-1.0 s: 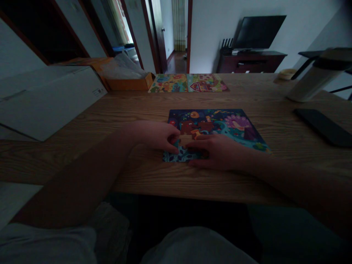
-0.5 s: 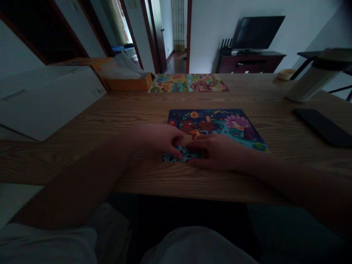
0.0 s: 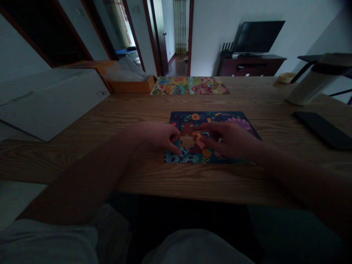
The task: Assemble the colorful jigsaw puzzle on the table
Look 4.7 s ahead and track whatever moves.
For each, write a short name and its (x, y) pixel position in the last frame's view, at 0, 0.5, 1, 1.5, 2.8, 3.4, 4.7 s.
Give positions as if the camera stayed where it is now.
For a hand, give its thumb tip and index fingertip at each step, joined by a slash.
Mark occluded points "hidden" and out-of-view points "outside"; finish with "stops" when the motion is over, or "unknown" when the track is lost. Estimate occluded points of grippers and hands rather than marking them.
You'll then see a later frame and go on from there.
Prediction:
left hand: (180, 155)/(169, 145) (176, 166)/(181, 146) (172, 163)/(181, 150) (173, 163)/(180, 150) (193, 145)/(195, 131) (179, 146)/(185, 138) (181, 139)/(181, 141)
right hand: (202, 140)/(196, 132) (192, 165)/(180, 153) (192, 165)/(179, 157) (188, 163)/(178, 157) (197, 143)/(193, 135) (200, 142)/(192, 138) (194, 169)/(179, 143)

